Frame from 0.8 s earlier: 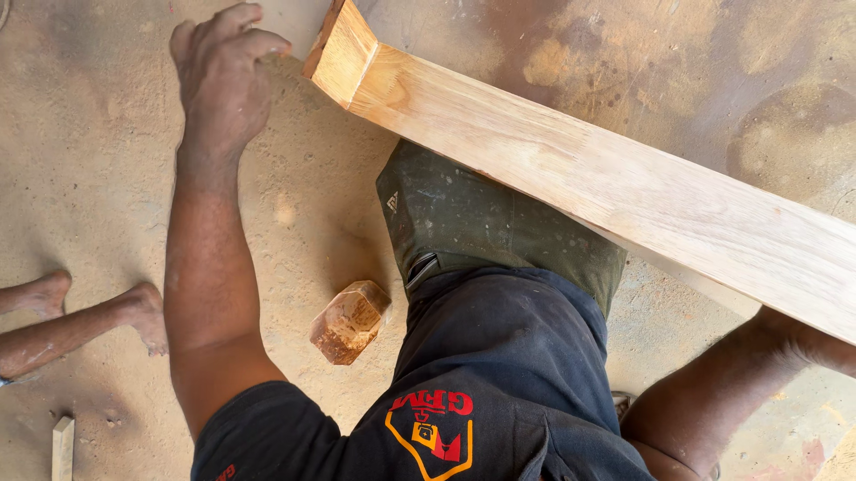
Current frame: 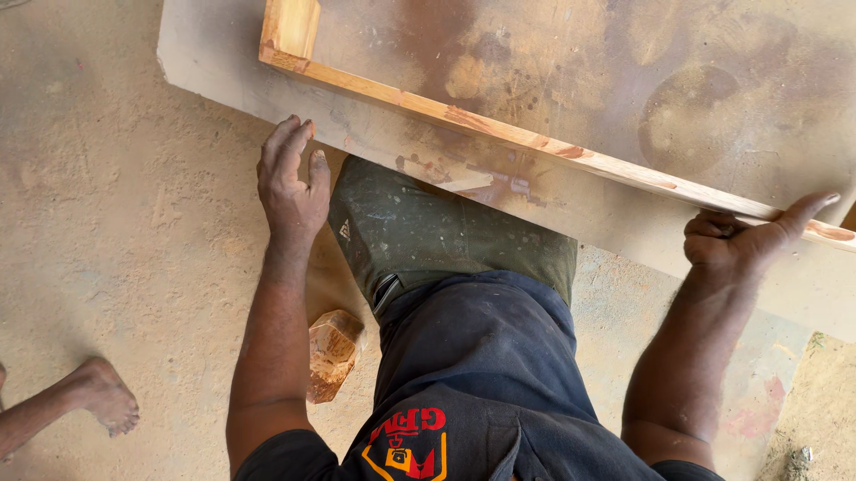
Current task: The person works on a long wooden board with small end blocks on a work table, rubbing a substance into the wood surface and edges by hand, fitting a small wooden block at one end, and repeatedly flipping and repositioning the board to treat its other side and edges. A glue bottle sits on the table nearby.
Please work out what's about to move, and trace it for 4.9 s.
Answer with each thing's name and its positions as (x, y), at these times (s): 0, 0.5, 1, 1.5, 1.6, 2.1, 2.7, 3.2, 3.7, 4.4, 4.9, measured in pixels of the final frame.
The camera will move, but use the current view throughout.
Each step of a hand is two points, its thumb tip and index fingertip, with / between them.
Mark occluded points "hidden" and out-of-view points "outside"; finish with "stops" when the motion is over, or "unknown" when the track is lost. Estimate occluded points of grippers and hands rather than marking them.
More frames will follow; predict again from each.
long wooden board with end blocks: (575, 152) (592, 157) (577, 127) (590, 83) (590, 78) (597, 87) (603, 93) (605, 94) (601, 97) (620, 127) (620, 127)
left hand: (316, 157)/(308, 127) (345, 177)/(337, 149) (358, 181)/(351, 156) (390, 177)/(385, 148) (398, 174)/(393, 142) (479, 90)/(506, 70) (477, 78)/(496, 71) (477, 87)/(485, 88) (457, 150)/(482, 128) (449, 214)/(461, 192) (459, 220)/(470, 196)
right hand: (835, 198)/(763, 189) (682, 195)/(751, 184) (696, 150)/(709, 150) (700, 91)/(710, 87) (689, 106)/(716, 82) (633, 202)/(733, 90) (625, 200)/(720, 97) (626, 199)/(718, 98) (616, 200)/(713, 101) (688, 253)/(781, 253) (690, 249)/(799, 266)

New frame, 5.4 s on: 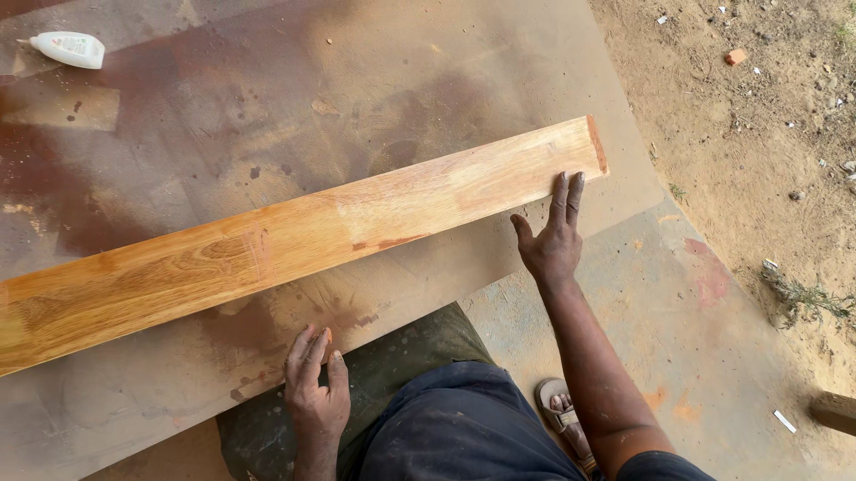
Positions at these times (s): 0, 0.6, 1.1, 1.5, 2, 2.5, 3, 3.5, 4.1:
left hand: (338, 354)/(327, 332) (344, 352)/(333, 330) (343, 349)/(334, 327) (343, 348)/(333, 325) (340, 341)/(333, 321) (345, 347)/(334, 325) (345, 350)/(335, 327) (355, 309)/(356, 283) (443, 166)/(461, 151)
right hand: (512, 219)/(566, 174) (508, 222)/(563, 174) (509, 222)/(563, 174) (507, 220)/(562, 172) (508, 218)/(563, 172) (511, 218)/(565, 170) (509, 220)/(565, 171) (503, 222)/(562, 174) (489, 232)/(547, 184)

